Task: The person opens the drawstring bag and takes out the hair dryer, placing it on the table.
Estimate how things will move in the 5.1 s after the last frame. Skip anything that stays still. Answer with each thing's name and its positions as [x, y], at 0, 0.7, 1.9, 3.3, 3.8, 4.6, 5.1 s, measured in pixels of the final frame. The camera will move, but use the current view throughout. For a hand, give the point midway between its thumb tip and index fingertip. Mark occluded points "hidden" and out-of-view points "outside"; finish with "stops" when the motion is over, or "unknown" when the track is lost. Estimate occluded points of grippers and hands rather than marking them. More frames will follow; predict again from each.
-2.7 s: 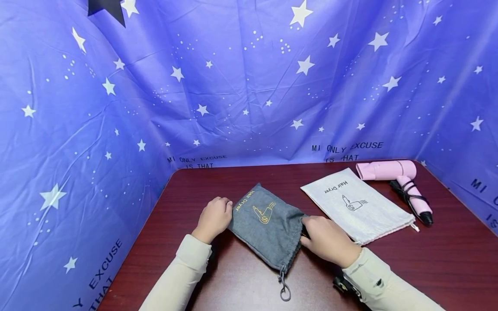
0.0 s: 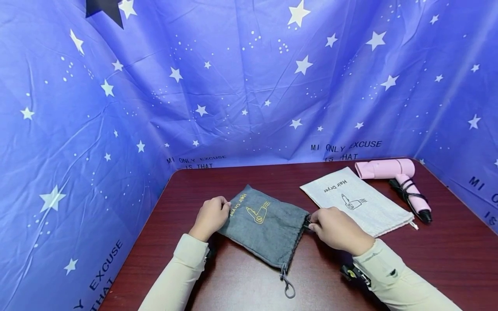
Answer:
gray drawstring bag: [263, 225] [263, 224] [262, 225] [259, 224] [255, 223] [251, 221] [250, 221]
left hand: [234, 207] [233, 206] [238, 206] [238, 198] [233, 196] stops
right hand: [318, 229] [326, 233] [324, 237] [323, 240] [326, 243] [332, 244] [336, 245]

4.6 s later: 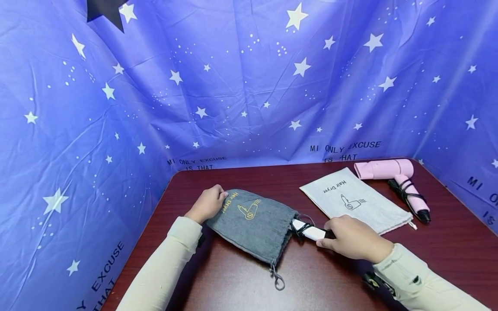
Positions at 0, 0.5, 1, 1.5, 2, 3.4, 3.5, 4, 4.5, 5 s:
left hand: [231, 196] [230, 196] [226, 197] [223, 200] [227, 204] [228, 198] [228, 198] [227, 201] stops
right hand: [331, 244] [335, 246] [338, 249] [339, 250] [337, 248] [326, 244] [326, 245] [328, 247] [330, 248] [331, 252]

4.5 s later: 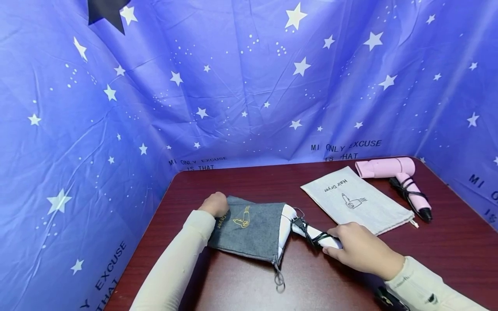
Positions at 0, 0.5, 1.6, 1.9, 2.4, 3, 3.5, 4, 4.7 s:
left hand: [229, 209] [230, 205] [230, 209] [230, 208] [230, 209] [229, 208] [229, 205] [240, 214] [241, 248]
right hand: [332, 247] [333, 251] [334, 257] [333, 259] [337, 262] stops

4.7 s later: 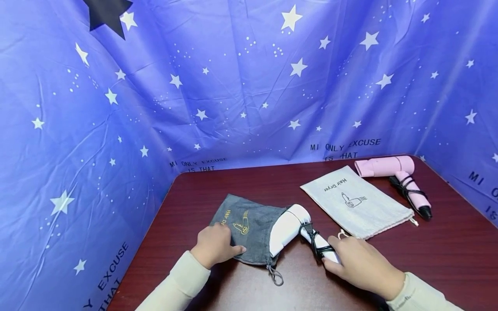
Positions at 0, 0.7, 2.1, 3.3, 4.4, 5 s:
gray drawstring bag: [244, 230] [240, 227] [230, 225] stops
white hair dryer with black cord: [300, 225] [302, 217] [298, 203] [286, 185] [283, 175] [283, 172]
left hand: [241, 248] [234, 245] [220, 242] [219, 241] [219, 239] [220, 237]
right hand: [337, 259] [338, 249] [330, 232] [312, 211] [303, 198] [300, 195]

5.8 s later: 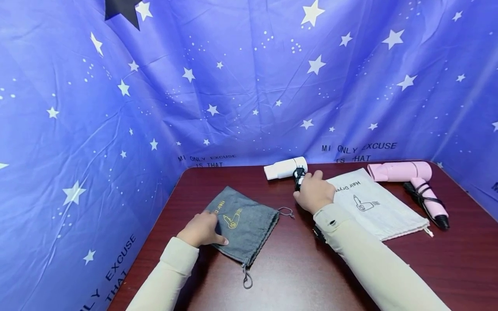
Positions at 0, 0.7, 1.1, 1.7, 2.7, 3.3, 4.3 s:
gray drawstring bag: [239, 224] [238, 224] [238, 223] [243, 222] [257, 221] [265, 221] [274, 219]
left hand: [227, 237] [230, 230] [231, 233] [237, 230] [253, 225] [262, 224] [270, 220]
right hand: [309, 188] [255, 219] [257, 231] [263, 232] [280, 236] [288, 237] [296, 240]

